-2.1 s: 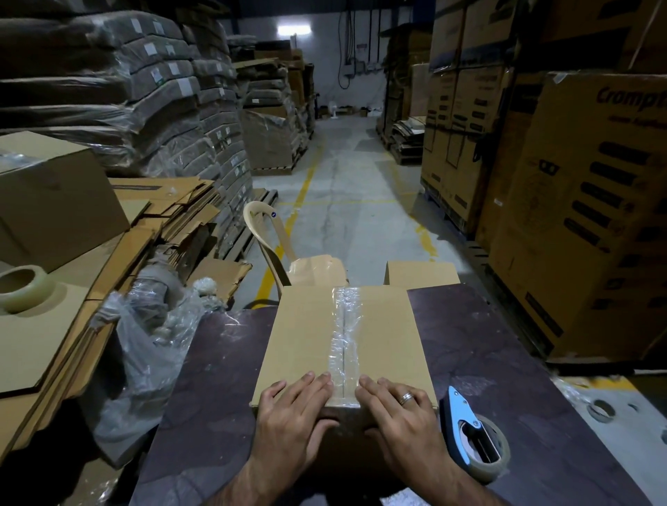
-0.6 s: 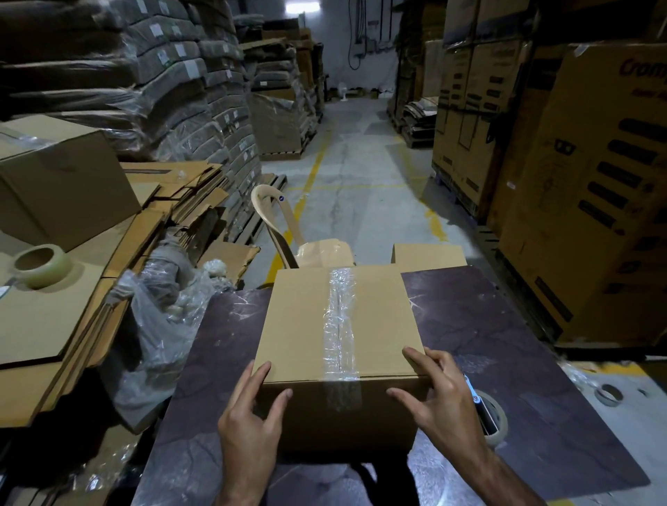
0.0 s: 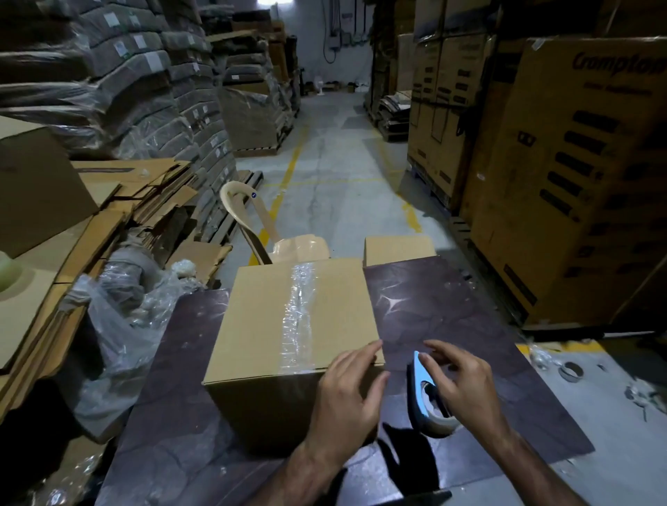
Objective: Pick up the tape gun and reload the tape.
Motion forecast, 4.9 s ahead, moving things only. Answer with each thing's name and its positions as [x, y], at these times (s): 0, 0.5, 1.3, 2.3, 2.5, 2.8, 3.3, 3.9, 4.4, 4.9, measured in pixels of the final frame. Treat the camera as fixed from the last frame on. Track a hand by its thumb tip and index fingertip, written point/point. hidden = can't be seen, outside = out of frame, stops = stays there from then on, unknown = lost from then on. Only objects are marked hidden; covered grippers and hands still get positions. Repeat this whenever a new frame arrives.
blue tape gun with clear tape roll: [430, 399] [444, 396] [444, 395] [412, 305] [378, 303] [334, 329] [300, 339] [299, 341] [292, 338] [288, 336]
left hand: [387, 373]/[382, 341] [435, 397]/[425, 376] [430, 411]/[429, 399] [394, 350]/[400, 333] [329, 344]/[345, 319] [283, 305]/[314, 327] [280, 328]/[289, 345] [280, 332]/[288, 350] [284, 319]/[291, 331] [286, 319]/[289, 337]
right hand: [421, 360]/[424, 347] [461, 391]/[465, 390] [463, 425]/[464, 407] [452, 317]/[435, 266] [419, 305]/[398, 259] [365, 298]/[332, 270] [326, 297]/[290, 285] [321, 296]/[285, 291] [323, 289]/[281, 280] [292, 398]/[298, 354]

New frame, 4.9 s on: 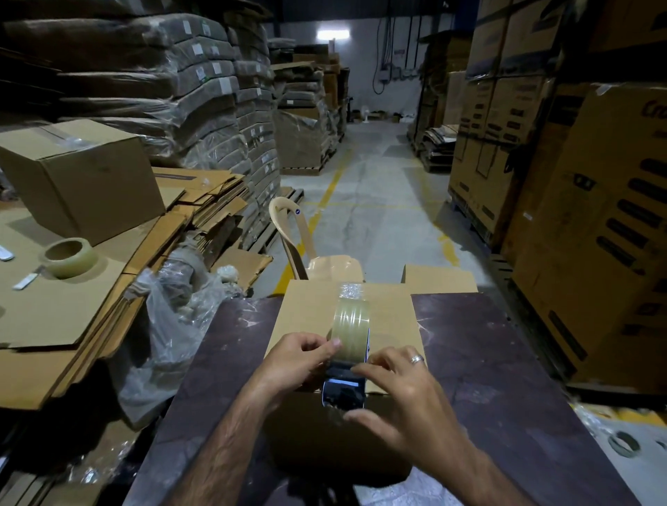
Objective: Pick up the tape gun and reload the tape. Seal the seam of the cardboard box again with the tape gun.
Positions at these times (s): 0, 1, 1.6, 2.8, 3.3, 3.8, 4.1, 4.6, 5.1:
left hand: [342, 336]/[341, 354] [347, 321]/[329, 303] [376, 318]/[353, 284] [394, 309]/[349, 287] [371, 303]/[357, 294] [375, 310]/[351, 289] [369, 292]/[350, 284] [374, 305]/[354, 287] [390, 310]/[351, 284]
right hand: [346, 416]/[353, 372] [353, 380]/[352, 380] [356, 395]/[344, 362] [372, 394]/[364, 413] [348, 415]/[350, 440] [350, 417]/[355, 442] [348, 430]/[355, 460] [341, 443]/[351, 472] [334, 482]/[347, 499]

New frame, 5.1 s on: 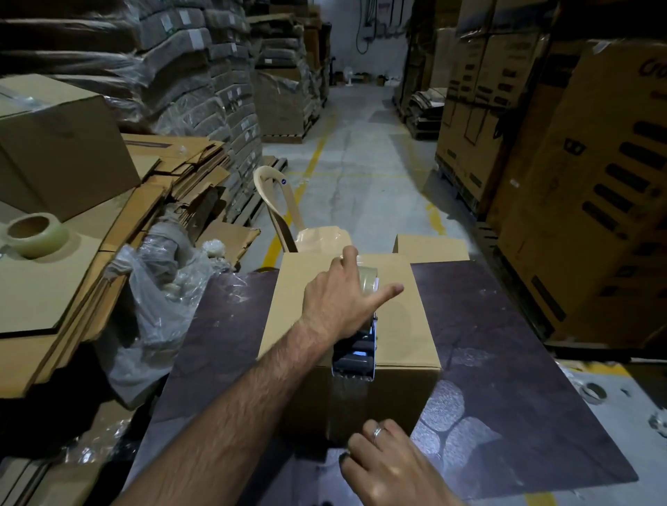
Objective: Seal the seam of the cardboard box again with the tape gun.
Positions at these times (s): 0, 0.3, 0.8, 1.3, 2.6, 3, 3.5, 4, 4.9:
left hand: [397, 282]/[353, 256] [334, 309]/[337, 300] [337, 459]/[347, 418] [355, 442]/[347, 438] [354, 450]/[350, 442] [356, 450]/[354, 442] [356, 452]/[356, 422] [342, 448]/[338, 417] [347, 443]/[327, 415]
right hand: [346, 455]/[360, 471] [351, 462]/[349, 466] [354, 481]/[350, 467] [354, 471]/[347, 459] [365, 454]/[360, 434] [364, 448]/[365, 445] [364, 442]/[365, 446] [365, 442]/[368, 446] [358, 433]/[368, 446]

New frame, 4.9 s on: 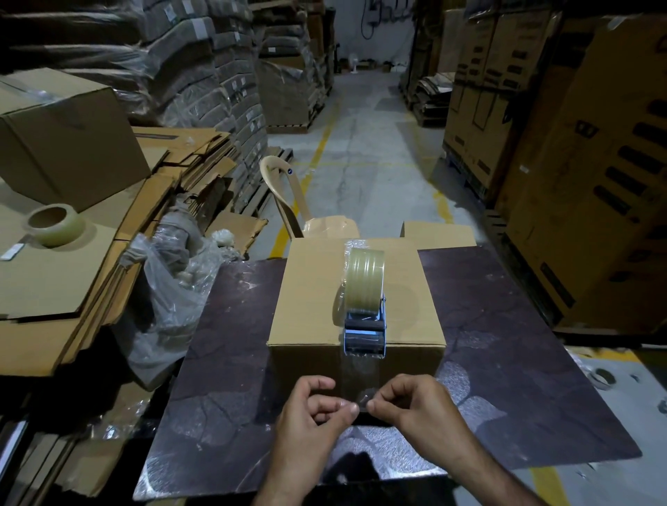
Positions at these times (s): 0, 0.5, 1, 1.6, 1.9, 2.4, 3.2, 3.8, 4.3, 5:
left hand: [356, 413]/[336, 388] [358, 407]/[340, 385] [343, 400]/[349, 377] [342, 407]/[360, 383] [355, 411]/[361, 379] [353, 394]/[358, 387] [357, 386]/[337, 369] [351, 385]/[339, 369] [351, 382]/[342, 365] [352, 385]/[335, 366]
right hand: [365, 404]/[375, 415] [363, 402]/[373, 414] [367, 404]/[376, 413] [369, 413]/[374, 410] [372, 395]/[370, 390] [367, 393]/[368, 352] [366, 388]/[376, 368] [369, 390]/[377, 365] [377, 390]/[391, 366] [362, 381]/[384, 373]

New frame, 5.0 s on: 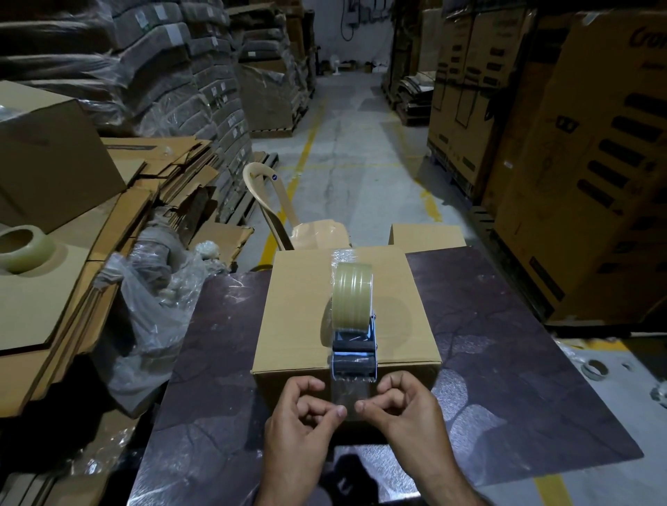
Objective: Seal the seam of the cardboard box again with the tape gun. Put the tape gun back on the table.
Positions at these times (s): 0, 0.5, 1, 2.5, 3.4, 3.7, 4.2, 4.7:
blue tape gun with clear tape roll: [353, 320] [353, 320] [353, 320] [353, 320] [355, 321] [356, 320] [360, 313] [440, 306]
left hand: [343, 411]/[324, 392] [345, 410]/[326, 388] [344, 402]/[349, 406] [337, 414]/[345, 421] [369, 297]/[346, 298] [372, 283]/[335, 278] [346, 277]/[341, 291] [408, 274]/[427, 283]
right hand: [354, 408]/[377, 396] [356, 407]/[377, 393] [359, 415]/[378, 396] [383, 408]/[393, 403] [376, 326]/[370, 309] [376, 329]/[370, 314] [390, 308]/[387, 304] [472, 298]/[451, 302]

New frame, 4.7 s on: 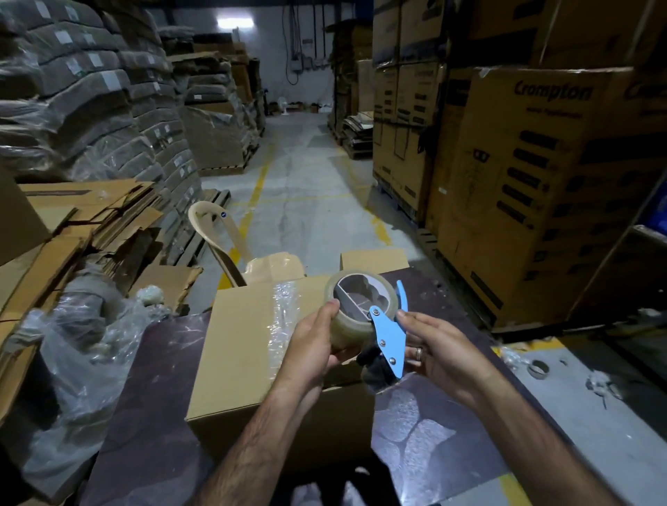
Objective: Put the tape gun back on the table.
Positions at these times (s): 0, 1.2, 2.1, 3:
blue tape gun with clear tape roll: [370, 328] [431, 375] [426, 393] [425, 392]
left hand: [337, 300]/[355, 307] [407, 363]/[418, 378] [402, 383]/[412, 393] [395, 386]/[407, 390]
right hand: [394, 316]/[379, 322] [450, 368]/[442, 371] [448, 386]/[449, 392] [452, 384]/[443, 388]

